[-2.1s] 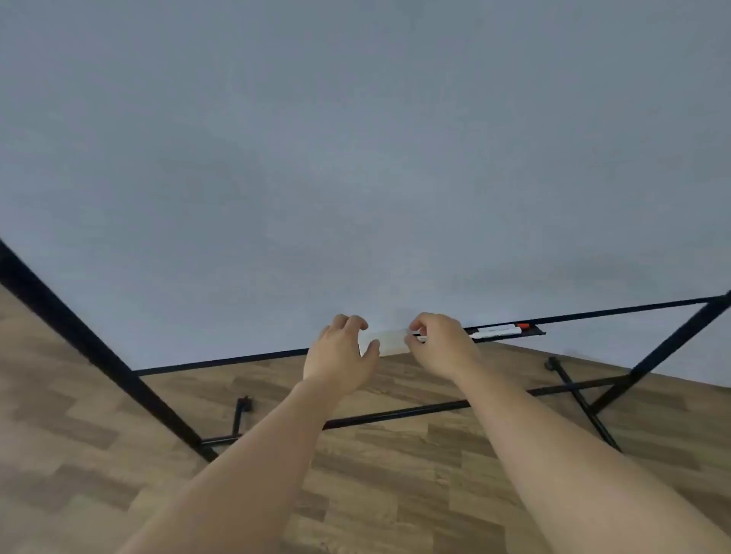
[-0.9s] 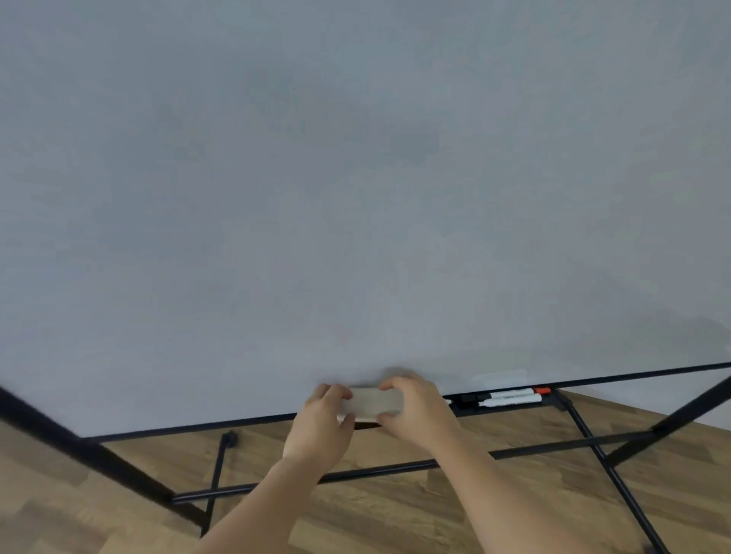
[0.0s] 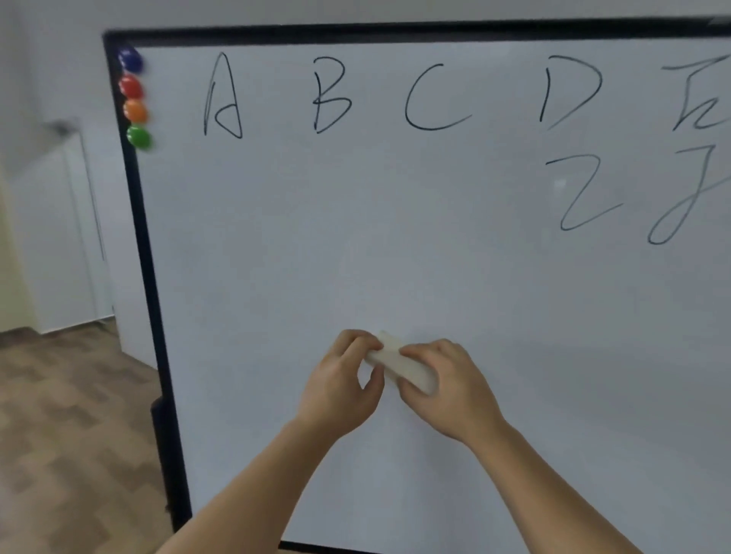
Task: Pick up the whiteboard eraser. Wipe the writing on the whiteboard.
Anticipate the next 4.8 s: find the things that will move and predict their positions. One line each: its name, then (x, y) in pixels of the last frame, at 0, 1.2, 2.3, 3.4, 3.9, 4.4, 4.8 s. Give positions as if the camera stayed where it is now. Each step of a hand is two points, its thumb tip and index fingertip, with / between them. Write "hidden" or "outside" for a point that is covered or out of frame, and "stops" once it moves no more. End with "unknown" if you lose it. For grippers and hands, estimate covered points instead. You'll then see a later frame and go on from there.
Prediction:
white whiteboard eraser: (402, 364) (213, 58) (232, 67) (310, 83) (318, 80) (315, 113) (343, 110)
left hand: (379, 368)/(379, 349) (161, 26)/(179, 29) (149, 50)/(178, 12) (237, 50)/(245, 21) (265, 61)/(263, 35) (266, 60)/(264, 34) (303, 58)/(300, 38)
right hand: (400, 381)/(400, 350) (226, 83)/(233, 44) (237, 93)/(246, 54) (314, 107)/(330, 71) (323, 103)/(335, 68) (321, 137)/(328, 104) (343, 134)/(358, 99)

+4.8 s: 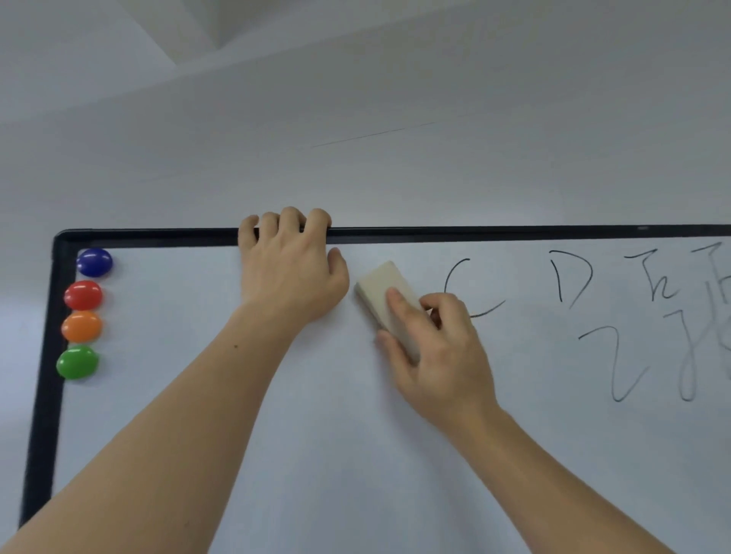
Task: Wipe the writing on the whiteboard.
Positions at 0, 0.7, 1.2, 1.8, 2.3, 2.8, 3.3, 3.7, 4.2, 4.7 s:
white whiteboard eraser: (393, 306) (475, 308) (494, 312) (557, 284) (569, 308) (582, 329) (605, 362) (629, 370) (694, 318) (680, 320)
left hand: (329, 252)/(316, 232) (374, 252)/(365, 229) (407, 251)/(392, 230) (500, 264)/(466, 232) (498, 266)/(466, 234) (527, 307)/(512, 271) (553, 318)/(538, 293) (571, 338)/(549, 313) (615, 327)/(589, 302) (614, 310)/(591, 289)
right hand: (388, 330)/(396, 291) (475, 331)/(477, 295) (496, 332)/(495, 298) (553, 303)/(551, 272) (567, 328)/(566, 296) (581, 351)/(582, 318) (602, 383)/(603, 348) (631, 390)/(630, 356) (682, 333)/(690, 305) (675, 337)/(681, 308)

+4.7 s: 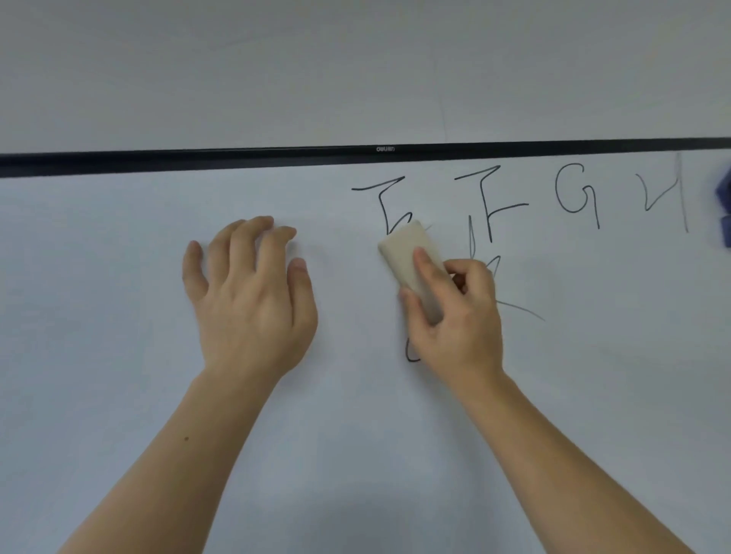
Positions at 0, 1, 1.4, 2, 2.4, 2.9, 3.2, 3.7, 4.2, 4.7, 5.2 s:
white whiteboard eraser: (416, 267) (413, 351) (420, 297) (405, 256) (385, 199) (413, 214) (464, 247) (507, 291) (538, 319) (482, 224) (465, 195)
left hand: (287, 262)/(281, 233) (356, 296)/(341, 270) (352, 295)/(337, 270) (344, 282)/(323, 254) (326, 286)/(310, 260) (313, 285)/(294, 259) (339, 279)/(317, 252) (396, 282)/(374, 257) (453, 301)/(432, 277) (459, 229)/(438, 205) (425, 127)/(401, 163)
right hand: (407, 290)/(419, 252) (412, 372)/(411, 335) (419, 319)/(422, 281) (402, 279)/(404, 243) (375, 224)/(384, 185) (408, 237)/(417, 199) (460, 267)/(466, 232) (508, 314)/(513, 278) (530, 342)/(541, 308) (477, 246)/(481, 210) (457, 221)/(461, 184)

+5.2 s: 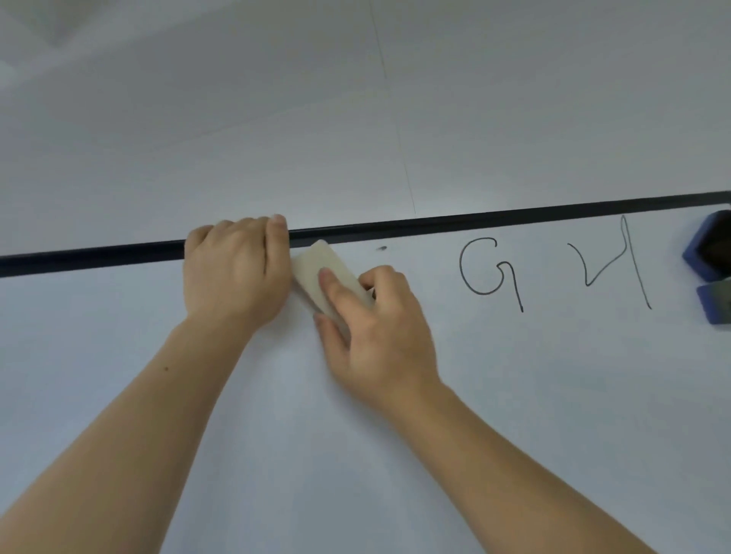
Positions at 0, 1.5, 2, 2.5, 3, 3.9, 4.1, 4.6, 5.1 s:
white whiteboard eraser: (331, 284) (550, 244) (575, 266) (584, 263) (596, 260) (632, 224) (612, 230) (637, 238) (477, 330)
left hand: (265, 216)/(270, 249) (397, 242)/(382, 231) (404, 245)/(387, 224) (492, 251)/(465, 216) (507, 246)/(470, 222) (511, 250)/(470, 219) (508, 252)/(472, 217) (502, 261)/(469, 220) (434, 373)/(414, 313)
right hand: (322, 316)/(326, 272) (544, 259)/(558, 226) (569, 283)/(581, 250) (591, 281)/(590, 248) (602, 277)/(606, 244) (623, 231)/(643, 206) (615, 241)/(633, 212) (628, 244)/(649, 220) (477, 359)/(478, 316)

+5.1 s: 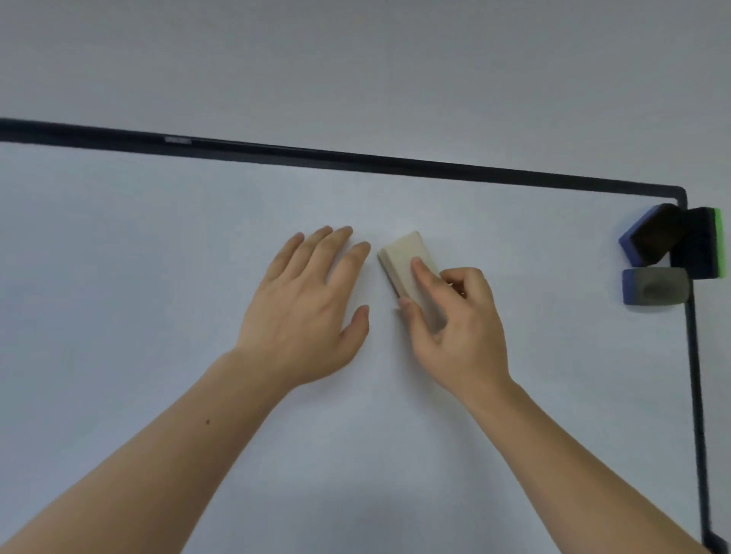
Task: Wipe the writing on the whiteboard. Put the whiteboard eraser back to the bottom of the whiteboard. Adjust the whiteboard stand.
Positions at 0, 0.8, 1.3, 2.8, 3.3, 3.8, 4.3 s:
white whiteboard eraser: (413, 275) (179, 479) outside outside outside stops
left hand: (361, 306)/(354, 248) (50, 551)/(58, 492) outside outside unknown
right hand: (405, 299)/(415, 261) outside/(143, 491) outside outside unknown

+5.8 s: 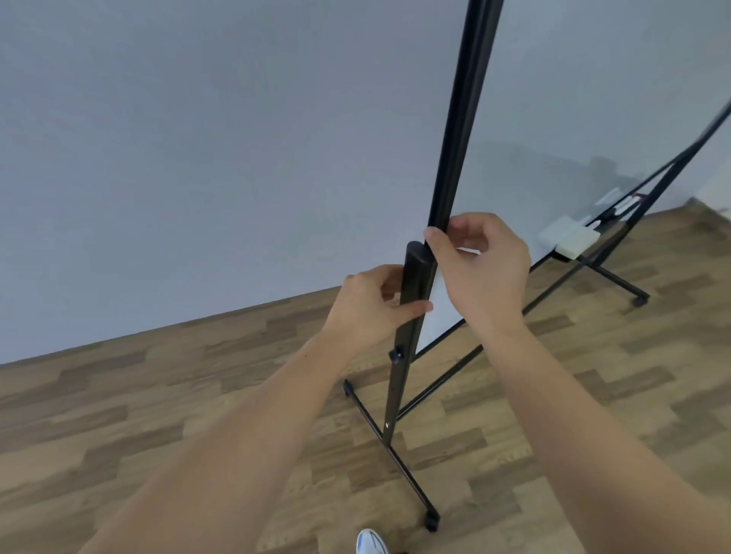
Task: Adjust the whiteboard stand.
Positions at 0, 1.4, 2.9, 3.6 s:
whiteboard on black wheeled stand: (554, 103) (406, 60) (276, 11) outside
left hand: (431, 305)/(413, 273) (277, 206)/(281, 191) (223, 128)/(229, 119) (216, 114)/(207, 103)
right hand: (436, 225)/(449, 223) (267, 142)/(278, 142) (210, 73)/(220, 75) (226, 75)/(237, 77)

